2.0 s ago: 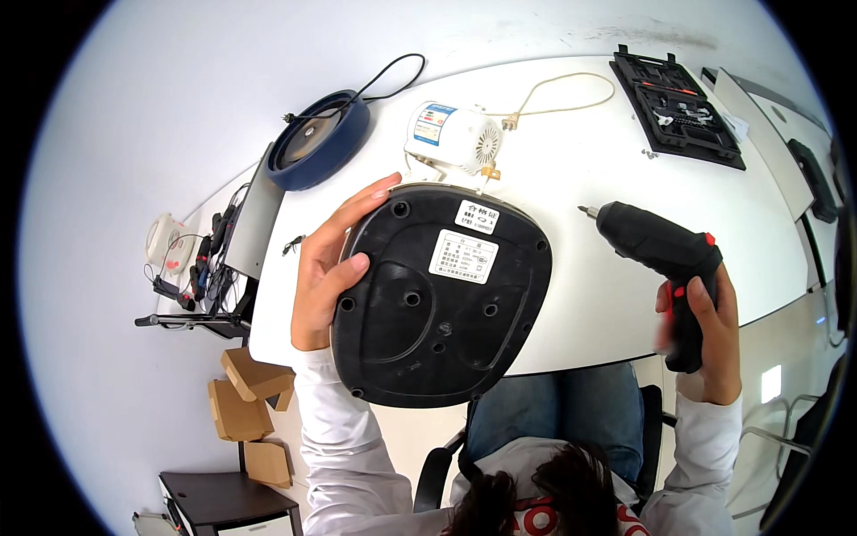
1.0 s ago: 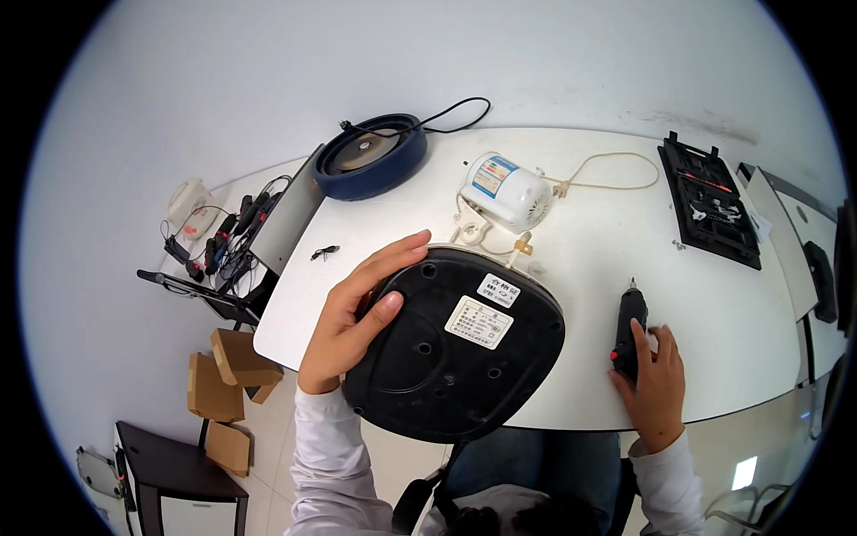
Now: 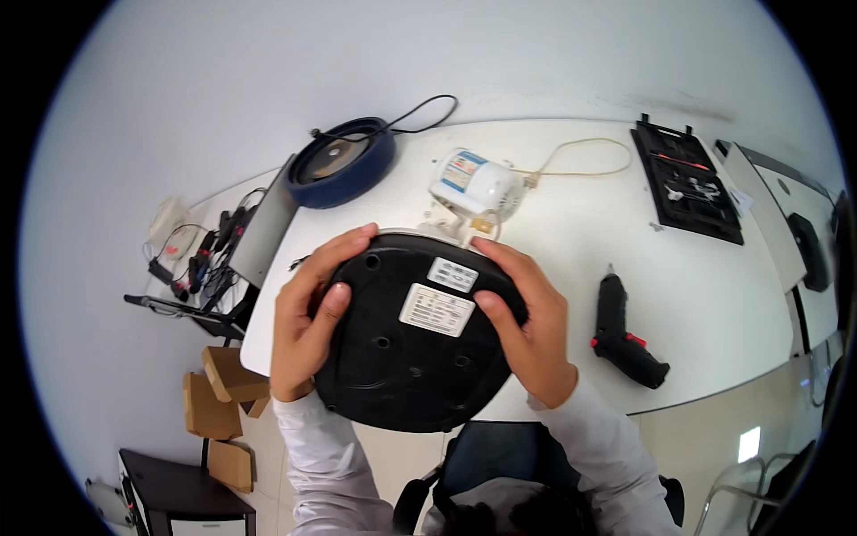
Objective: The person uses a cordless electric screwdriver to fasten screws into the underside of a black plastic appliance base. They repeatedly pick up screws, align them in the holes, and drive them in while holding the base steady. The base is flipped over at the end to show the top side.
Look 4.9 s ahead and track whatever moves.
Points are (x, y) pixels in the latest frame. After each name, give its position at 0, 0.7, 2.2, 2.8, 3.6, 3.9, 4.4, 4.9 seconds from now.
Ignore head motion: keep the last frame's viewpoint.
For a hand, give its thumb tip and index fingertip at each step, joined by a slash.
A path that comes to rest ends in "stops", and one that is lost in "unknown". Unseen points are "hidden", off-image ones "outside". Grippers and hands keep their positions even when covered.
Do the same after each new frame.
white fan base with black underside: (415, 331) (461, 331) (450, 359) (448, 334) (446, 326) (450, 320) (457, 315) (466, 321)
small silver screw: hidden hidden hidden (382, 337) (393, 346) (400, 346) (416, 345) (431, 345)
left hand: (350, 288)/(364, 240) (425, 312)/(425, 229) (409, 330)/(382, 267) (413, 347)/(370, 297) (423, 355)/(378, 312) (432, 358)/(382, 315) (442, 360)/(390, 316) (450, 362)/(400, 319)
right hand: (476, 295)/(483, 247) (665, 198)/(665, 187) (414, 302)/(397, 292) (396, 337)/(384, 327) (419, 351)/(397, 335) (431, 362)/(410, 350) (446, 376)/(409, 352) (460, 384)/(427, 358)

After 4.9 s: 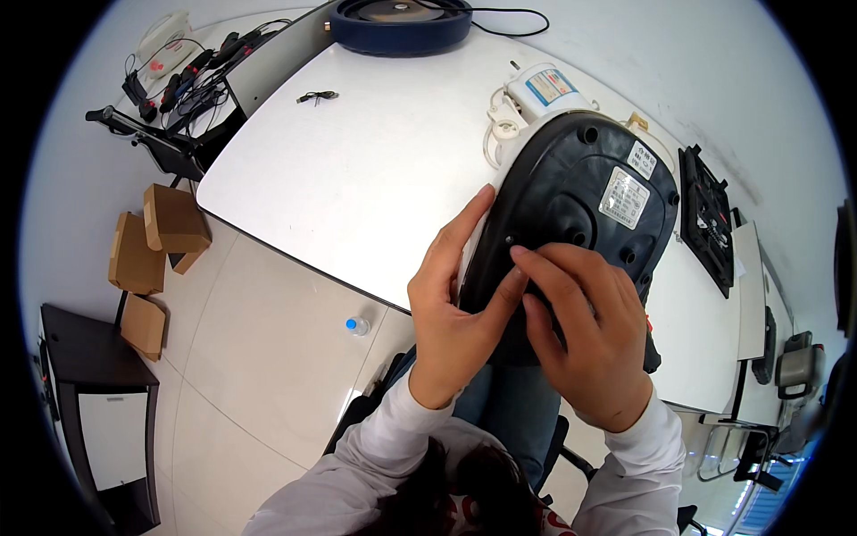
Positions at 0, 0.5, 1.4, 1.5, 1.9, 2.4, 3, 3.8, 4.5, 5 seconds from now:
white fan base with black underside: (569, 230) (576, 238) (587, 241) (590, 241) (588, 243) (592, 238) stops
black and red cordless screwdriver: (651, 351) (651, 351) (657, 352) (653, 343) (648, 344) (664, 343) (628, 361) (636, 345) stops
small silver screw: (510, 240) (501, 232) (538, 238) (542, 239) (540, 243) hidden hidden hidden hidden hidden
left hand: (521, 270)/(484, 193) (522, 258)/(471, 184) (554, 269)/(515, 192) (553, 270)/(518, 193) (550, 271)/(520, 197) (551, 274)/(522, 198) (556, 278)/(523, 201) (544, 282)/(521, 202) (550, 280)/(505, 201) (553, 282)/(515, 206)
right hand: (537, 300)/(526, 254) (638, 336)/(663, 286) (639, 434)/(659, 335) (640, 420)/(657, 327) (629, 419)/(650, 326) (645, 417)/(670, 312) (594, 433)/(646, 343) (624, 419)/(660, 326) (630, 411)/(666, 323) (634, 409)/(668, 325)

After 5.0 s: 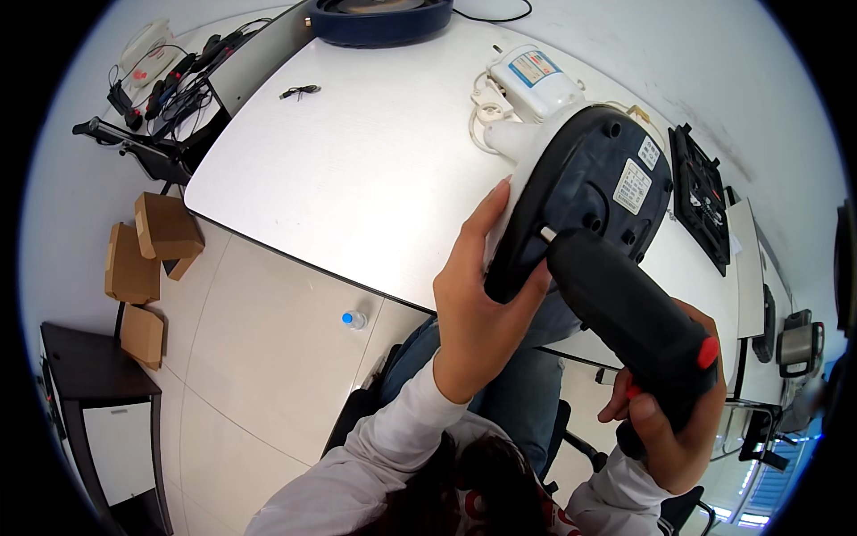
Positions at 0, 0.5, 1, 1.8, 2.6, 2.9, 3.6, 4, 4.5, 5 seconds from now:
white fan base with black underside: (578, 212) (580, 212) (578, 209) (578, 208) (578, 208) (579, 207) (572, 209) (554, 208) stops
black and red cordless screwdriver: (635, 319) (634, 317) (634, 315) (635, 312) (634, 314) (635, 313) (634, 328) (681, 284) (657, 279) (667, 288)
left hand: (544, 262)/(500, 185) (541, 255)/(497, 174) (525, 254)/(500, 174) (519, 257)/(501, 175) (525, 255)/(501, 176) (525, 255)/(504, 176) (508, 235)/(466, 167) (484, 219)/(436, 150) (447, 217)/(410, 154) (444, 219)/(395, 149)
right hand: (634, 390)/(665, 302) (637, 392)/(667, 299) (623, 397)/(656, 306) (625, 397)/(652, 308) (621, 398)/(653, 306) (622, 396)/(654, 306) (628, 404)/(651, 304) (705, 326)/(668, 264) (678, 322)/(647, 264) (688, 335)/(654, 267)

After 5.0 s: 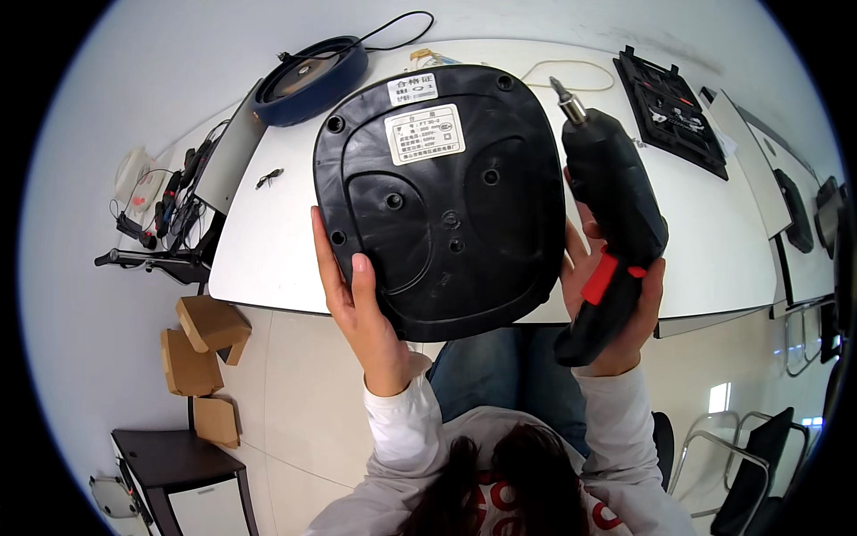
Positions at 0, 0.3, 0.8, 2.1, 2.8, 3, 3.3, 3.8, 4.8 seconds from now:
white fan base with black underside: (439, 204) (434, 204) (445, 204) (299, 190) (308, 208) (306, 206) (304, 208) (306, 218) (351, 231)
black and red cordless screwdriver: (619, 221) (637, 213) (627, 224) (670, 228) (611, 204) (601, 179) (601, 179) (601, 179) hidden
white fan motor with cord: (431, 60) (431, 60) (431, 60) (431, 60) (431, 60) (431, 60) (457, 86) (457, 82) (457, 63)
left hand: (353, 246)/(316, 208) (350, 246)/(313, 209) (372, 248)/(318, 204) (260, 187)/(294, 127) (240, 251)/(260, 189) (240, 252)/(260, 191) (240, 257)/(259, 198) (238, 274)/(258, 214) (343, 306)/(354, 286)
right hand: (665, 262)/(599, 205) (683, 252)/(603, 191) (669, 262)/(602, 200) (659, 263)/(672, 231) (608, 238)/(631, 190) (562, 196)/(590, 133) (462, 108)/(518, 81) (450, 94)/(499, 78) (473, 75)/(511, 55)

